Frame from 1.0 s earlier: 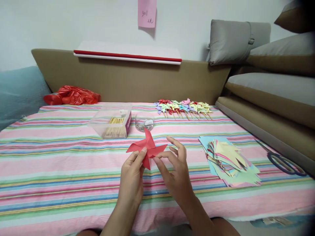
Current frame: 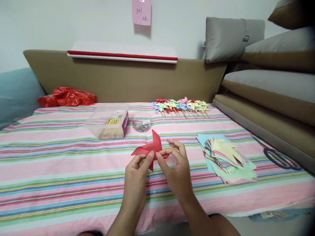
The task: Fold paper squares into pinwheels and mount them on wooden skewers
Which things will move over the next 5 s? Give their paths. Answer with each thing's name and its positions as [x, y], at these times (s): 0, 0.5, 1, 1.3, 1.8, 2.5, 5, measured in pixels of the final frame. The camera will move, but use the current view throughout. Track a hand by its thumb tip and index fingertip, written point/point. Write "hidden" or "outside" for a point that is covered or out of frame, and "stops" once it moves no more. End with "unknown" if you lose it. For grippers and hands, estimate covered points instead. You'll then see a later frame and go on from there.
red paper pinwheel: [154, 149] [154, 150] [156, 151] [156, 152] [150, 152] [122, 149] [127, 152]
left hand: [154, 152]/[153, 157] [154, 153]/[152, 158] [157, 153]/[155, 159] [157, 154]/[153, 163] [150, 155]/[143, 165] [123, 151]/[116, 162] [128, 155]/[124, 162]
right hand: [159, 154]/[159, 156] [158, 154]/[158, 157] [157, 154]/[155, 155] [158, 154]/[155, 155] [155, 152]/[153, 155] [136, 119]/[138, 117] unknown

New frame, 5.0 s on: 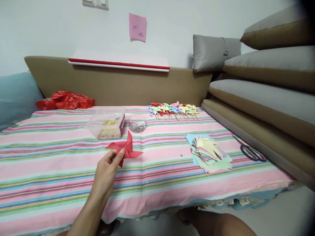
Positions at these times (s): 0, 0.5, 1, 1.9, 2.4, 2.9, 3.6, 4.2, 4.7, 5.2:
red paper pinwheel: [125, 148] [128, 148] [134, 149] [156, 151] [157, 153] [158, 153] [158, 154] [160, 155] stops
metal thumbtack: [182, 155] hidden hidden [159, 157] [158, 157] [160, 157] [161, 157] [163, 157] hidden hidden
left hand: [126, 150]/[122, 156] [129, 150]/[125, 159] [134, 150]/[130, 160] [157, 153]/[154, 161] [157, 155]/[155, 161] [159, 156]/[157, 162] [159, 157]/[159, 161] [162, 159]/[162, 161] [162, 158]/[162, 162] [162, 159]/[163, 157]

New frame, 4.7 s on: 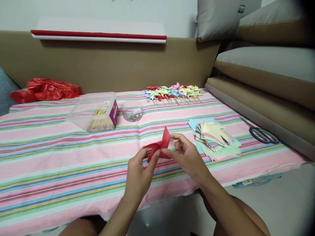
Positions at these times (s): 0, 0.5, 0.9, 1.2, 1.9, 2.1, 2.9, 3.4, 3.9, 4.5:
red paper pinwheel: [160, 147] [160, 147] [161, 148] [161, 150] [159, 159] [158, 158] [155, 140] [152, 141] [150, 143] [173, 133]
left hand: [160, 151]/[160, 155] [160, 152]/[161, 150] [159, 153]/[160, 149] [155, 154]/[159, 150] [150, 156]/[158, 153] [152, 157]/[159, 153] [68, 109]/[74, 111] unknown
right hand: [163, 149]/[167, 139] [162, 149]/[163, 151] [162, 149]/[162, 149] [162, 149]/[162, 149] [168, 153]/[161, 152] [166, 152]/[161, 152] [155, 140]/[153, 143] [153, 141]/[150, 143] [151, 141]/[147, 144] [175, 134]/[171, 137]

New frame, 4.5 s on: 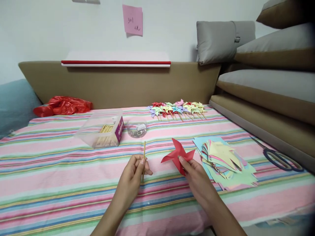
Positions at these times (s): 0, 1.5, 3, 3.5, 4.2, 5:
red paper pinwheel: [179, 155] [174, 180] [174, 191] [174, 193] [177, 191] [165, 164]
wooden skewer: [144, 159] [162, 179] [163, 188] [165, 189] [166, 189] [160, 182]
left hand: [146, 158]/[147, 165] [155, 186]/[161, 183] [157, 194]/[165, 190] [155, 194]/[165, 192] [158, 193]/[166, 192] [162, 179]/[163, 193]
right hand: [181, 156]/[176, 158] [173, 174]/[171, 178] [170, 187]/[175, 184] [175, 187]/[176, 184] [177, 183]/[175, 181] [167, 162]/[163, 164]

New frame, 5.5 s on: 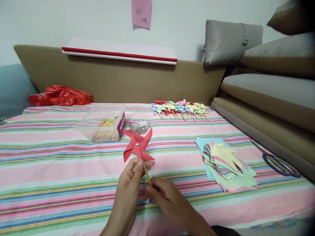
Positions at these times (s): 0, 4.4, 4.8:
red paper pinwheel: [138, 146] [166, 100] [166, 100]
left hand: [143, 160]/[148, 164] [147, 185]/[137, 193] [155, 177]/[146, 187]

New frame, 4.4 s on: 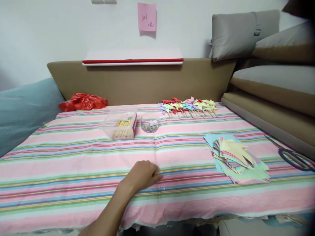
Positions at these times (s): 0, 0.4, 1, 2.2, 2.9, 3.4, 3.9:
yellow slit paper square: [236, 151] [236, 151] [232, 142] [173, 134] [168, 140] [168, 141] [166, 142]
left hand: [161, 173]/[153, 180] [168, 168]/[160, 176] [170, 167]/[161, 175] [167, 148]/[161, 132] [169, 153]/[167, 143] [167, 148]/[168, 148] [163, 142]/[162, 142]

